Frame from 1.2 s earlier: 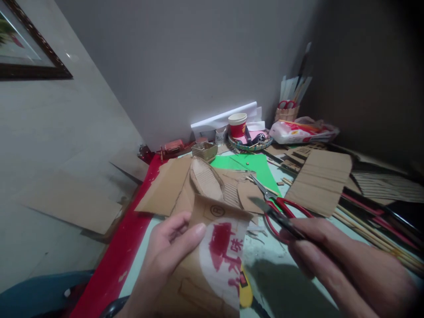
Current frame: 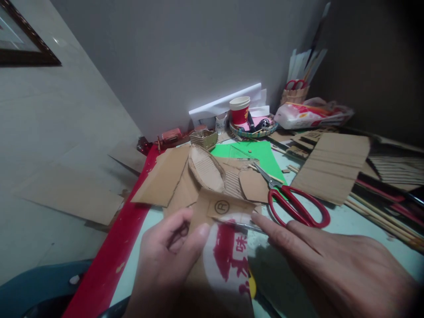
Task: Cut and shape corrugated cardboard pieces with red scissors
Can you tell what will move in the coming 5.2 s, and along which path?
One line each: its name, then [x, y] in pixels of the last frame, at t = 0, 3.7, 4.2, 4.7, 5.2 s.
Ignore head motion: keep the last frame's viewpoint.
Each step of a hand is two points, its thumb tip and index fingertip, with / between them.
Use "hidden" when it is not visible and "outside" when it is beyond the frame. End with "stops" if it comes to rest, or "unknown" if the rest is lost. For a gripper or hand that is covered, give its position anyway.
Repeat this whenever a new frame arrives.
cardboard piece with red and white logo: [215, 261] [212, 258] [211, 257] [200, 255] [213, 270]
slim dark utility knife: [248, 226] [247, 232] [250, 229] [253, 226] [300, 197]
left hand: [217, 221]/[209, 225] [201, 219]/[196, 220] [202, 216]/[196, 222] [196, 208]/[190, 208] [215, 220]/[215, 222]
right hand: [299, 259]/[258, 220] [296, 268]/[253, 232] unknown

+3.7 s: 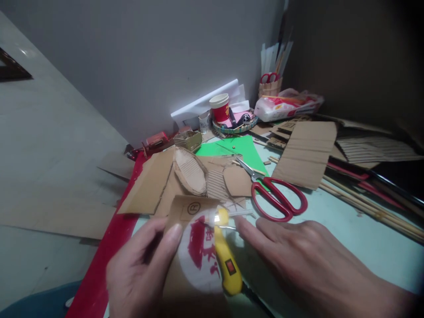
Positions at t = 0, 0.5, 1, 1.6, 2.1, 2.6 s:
cardboard piece with red and white logo: [193, 261] [191, 260] [178, 260] [191, 273] [203, 290] [196, 254]
slim dark utility knife: [231, 228] [233, 225] [234, 222] [267, 189] [250, 199] [246, 179]
left hand: [180, 223]/[178, 224] [179, 221]/[177, 227] [172, 214]/[169, 214] [192, 223]/[194, 224] unknown

